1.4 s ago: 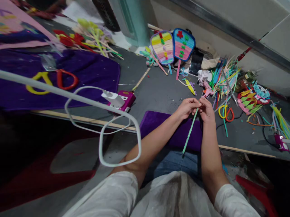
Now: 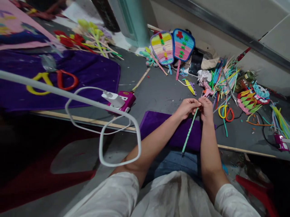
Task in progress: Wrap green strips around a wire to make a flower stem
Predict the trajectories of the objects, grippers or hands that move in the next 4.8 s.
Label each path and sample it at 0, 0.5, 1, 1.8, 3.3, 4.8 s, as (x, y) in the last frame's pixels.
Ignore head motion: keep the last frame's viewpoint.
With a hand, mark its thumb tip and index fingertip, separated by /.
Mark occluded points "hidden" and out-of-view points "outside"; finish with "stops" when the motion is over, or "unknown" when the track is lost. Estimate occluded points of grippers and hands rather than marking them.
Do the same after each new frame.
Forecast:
green wrapped wire stem: (190, 130) (190, 127) (190, 128) (187, 126) (175, 121) (178, 123)
left hand: (203, 104)/(198, 106) (202, 102)/(199, 103) (201, 103)/(198, 103) (198, 98)/(197, 102) (186, 94)/(188, 101) (188, 94)/(189, 100)
right hand: (199, 99)/(201, 101) (203, 96)/(202, 101) (205, 97)/(201, 100) (198, 97)/(197, 97) (187, 72)/(186, 73) (189, 71)/(186, 70)

